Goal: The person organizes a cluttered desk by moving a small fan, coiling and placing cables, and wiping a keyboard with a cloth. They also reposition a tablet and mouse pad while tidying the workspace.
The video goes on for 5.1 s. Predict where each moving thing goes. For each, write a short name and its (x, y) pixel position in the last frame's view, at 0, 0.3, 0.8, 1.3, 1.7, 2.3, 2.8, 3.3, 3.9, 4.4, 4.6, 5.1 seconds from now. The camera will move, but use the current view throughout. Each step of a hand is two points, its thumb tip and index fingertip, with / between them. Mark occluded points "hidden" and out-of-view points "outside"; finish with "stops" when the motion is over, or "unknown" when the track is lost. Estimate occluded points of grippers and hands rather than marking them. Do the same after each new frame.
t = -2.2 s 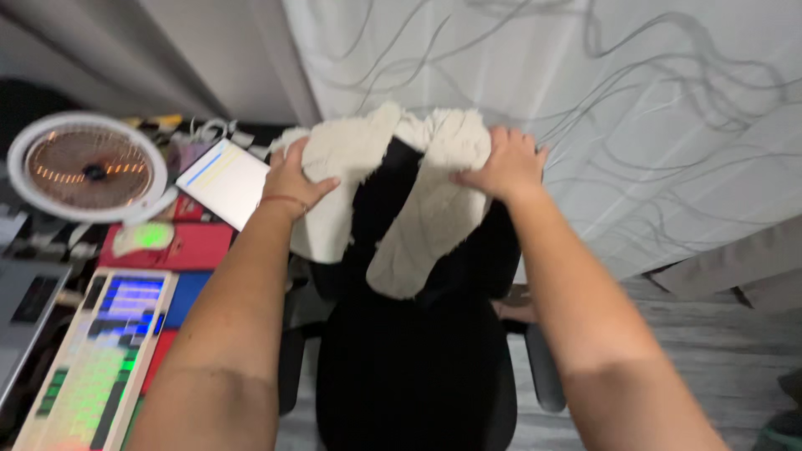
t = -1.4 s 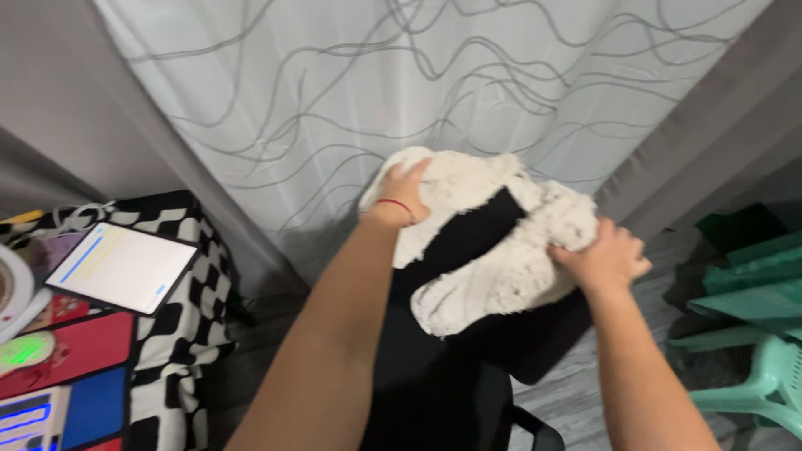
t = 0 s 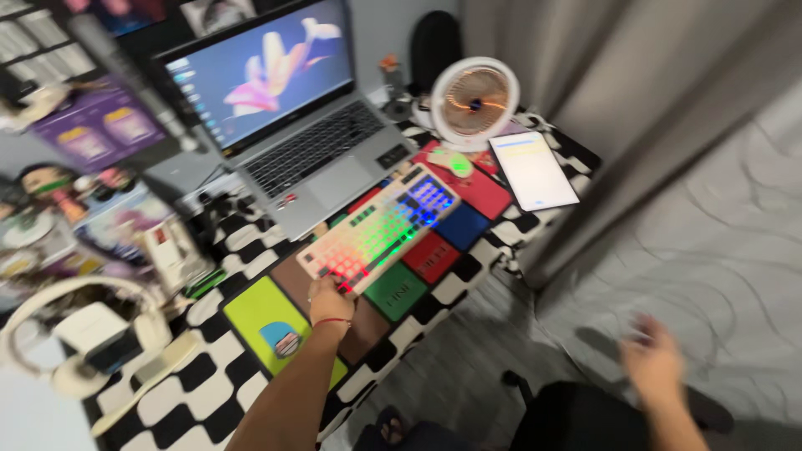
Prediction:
backlit RGB keyboard: (378, 231) (374, 230) (387, 222) (389, 212) (391, 213) (390, 210) (387, 216) (381, 208) stops
small white and copper desk fan: (475, 104) (475, 104) (475, 104) (475, 104) (475, 104) (475, 104) (475, 104) (475, 104) (478, 99) (482, 83) (486, 72) (469, 83)
left hand: (352, 291)/(340, 280) (329, 290)/(315, 283) (329, 277)/(314, 282) (316, 276)/(314, 273) (315, 274)/(316, 272) (314, 274)/(315, 273) (329, 278)/(312, 288) (424, 111)/(419, 132) (432, 89)/(424, 99) (435, 74)/(425, 84) (438, 63)/(430, 75) (397, 76)/(395, 101)
right hand: (624, 340)/(639, 319) (493, 245)/(498, 232) (452, 185)/(452, 188) (445, 188)/(444, 194) (444, 185)/(446, 196) (446, 178)/(448, 194) (451, 182)/(450, 190) (528, 116)/(525, 119) (520, 102)/(512, 109) (526, 86)/(511, 94) (534, 75)/(518, 82) (517, 80)/(512, 90)

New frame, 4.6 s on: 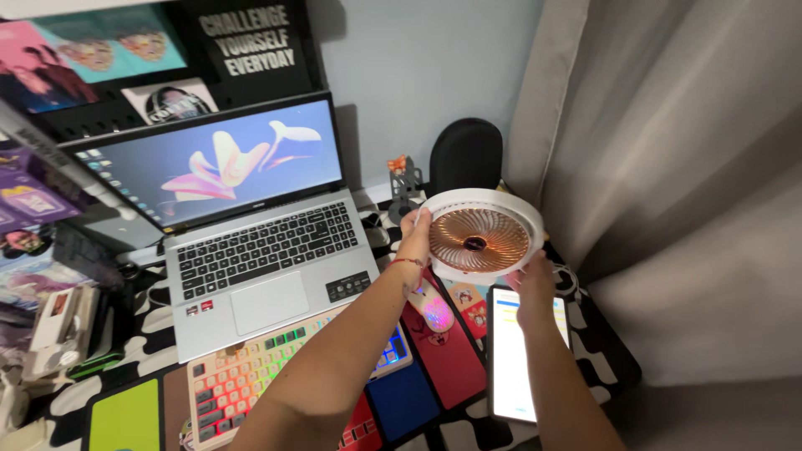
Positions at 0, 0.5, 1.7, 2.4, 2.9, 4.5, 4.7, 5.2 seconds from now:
small white and copper desk fan: (477, 238) (418, 274) outside outside outside outside outside outside
left hand: (424, 211)/(422, 212) (329, 243)/(336, 256) outside outside outside outside outside outside
right hand: (542, 254)/(525, 250) (493, 279)/(490, 281) (38, 422)/(68, 410) (37, 420)/(57, 397) outside/(9, 412) outside outside outside

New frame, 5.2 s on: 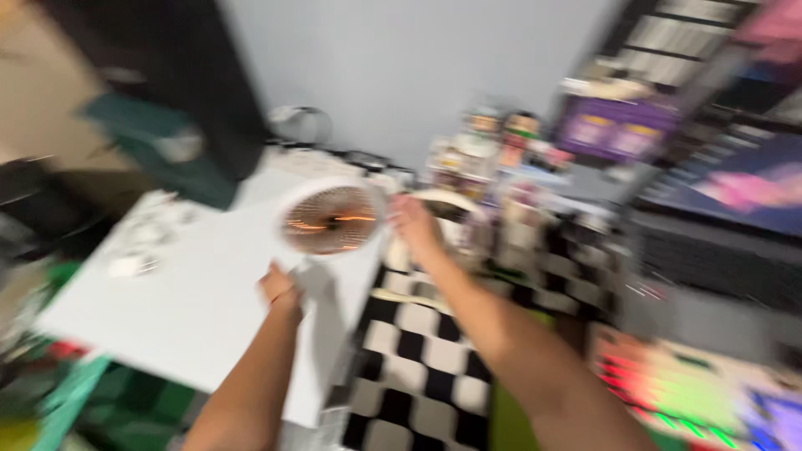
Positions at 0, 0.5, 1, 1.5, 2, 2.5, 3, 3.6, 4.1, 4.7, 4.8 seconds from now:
left hand: (275, 255)/(284, 265) (407, 353)/(401, 354) (493, 430)/(486, 417) (644, 413)/(644, 402) (801, 394)/outside outside (746, 369)/(752, 359) outside outside outside outside
right hand: (405, 197)/(390, 199) (562, 364)/(552, 355) outside outside outside outside outside outside outside outside outside

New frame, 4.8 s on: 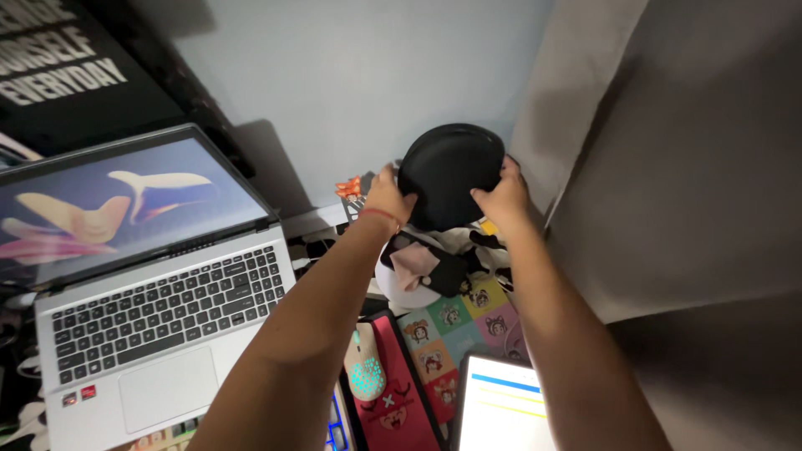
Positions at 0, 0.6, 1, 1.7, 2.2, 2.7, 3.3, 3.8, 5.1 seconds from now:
black oval zip case: (451, 175) (446, 178) (446, 177) (431, 161) (426, 161) (423, 169) (424, 180) (421, 172) (421, 172)
yellow brush: (489, 227) (489, 227) (495, 221) (461, 310) (436, 361) (436, 361) (421, 363) (486, 268) (479, 215)
left hand: (414, 198)/(388, 164) (415, 189)/(392, 161) (434, 189)/(400, 153) (418, 177)/(388, 137) (415, 179)/(385, 143) (413, 179)/(385, 140) (414, 188)/(386, 146) (415, 235)/(431, 207) (405, 286)/(419, 270)
right hand: (474, 191)/(505, 155) (496, 193)/(504, 173) (500, 237)/(510, 219) (453, 321)/(456, 318) (474, 277)/(469, 269) (475, 213)/(474, 195) (427, 377)/(437, 343) (506, 288)/(508, 292) (528, 306)/(534, 305)

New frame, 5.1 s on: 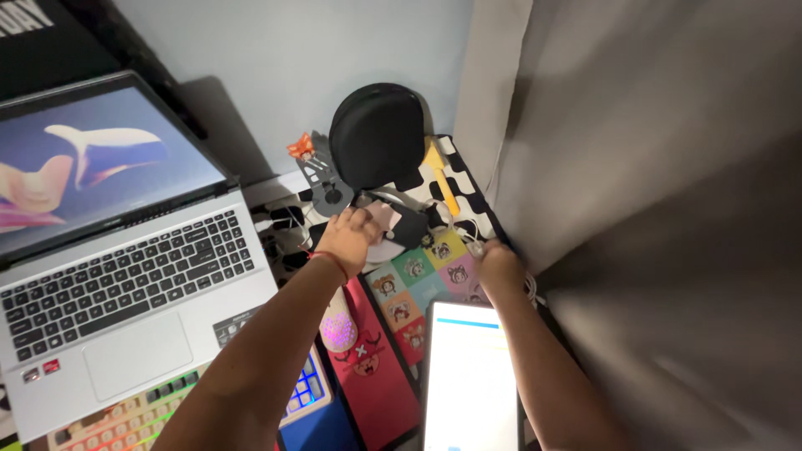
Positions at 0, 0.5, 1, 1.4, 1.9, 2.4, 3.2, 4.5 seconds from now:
white charging cable: (469, 237) (460, 244) (361, 263) (178, 353) outside outside outside outside
left hand: (364, 242)/(377, 226) (386, 258)/(399, 242) (340, 254)/(347, 256) (90, 322)/(120, 322) outside outside outside outside
right hand: (479, 251)/(485, 251) (473, 246)/(477, 237) (395, 262)/(400, 258) (257, 403)/(258, 400) (81, 437)/outside outside outside outside

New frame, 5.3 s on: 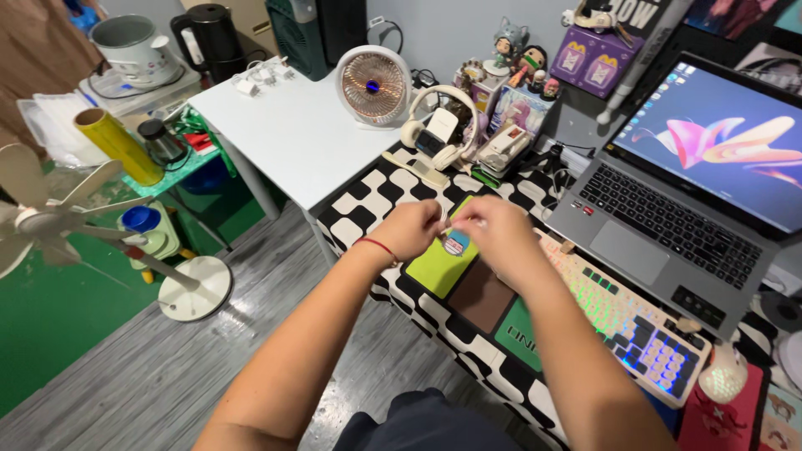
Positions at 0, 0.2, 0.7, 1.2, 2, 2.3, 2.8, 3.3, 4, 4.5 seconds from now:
white charging cable: (447, 228) (444, 235) (427, 211) (424, 192) (317, 131) (312, 120) (304, 102) (305, 89) (309, 86) (311, 73)
left hand: (445, 224)/(438, 227) (448, 229)/(449, 239) (420, 189)/(428, 201) (417, 180)/(419, 195) (310, 119)/(311, 124) (304, 104)/(307, 112) (294, 95)/(297, 97) (299, 86)/(301, 85) (297, 89)/(306, 80) (295, 78)/(302, 62)
right hand: (457, 225)/(459, 222) (460, 213)/(459, 209) (438, 197)/(423, 193) (437, 194)/(430, 184) (329, 122)/(328, 118) (318, 112)/(326, 113) (309, 99)/(311, 100) (310, 89)/(314, 91) (315, 91)/(325, 95) (318, 80)/(325, 85)

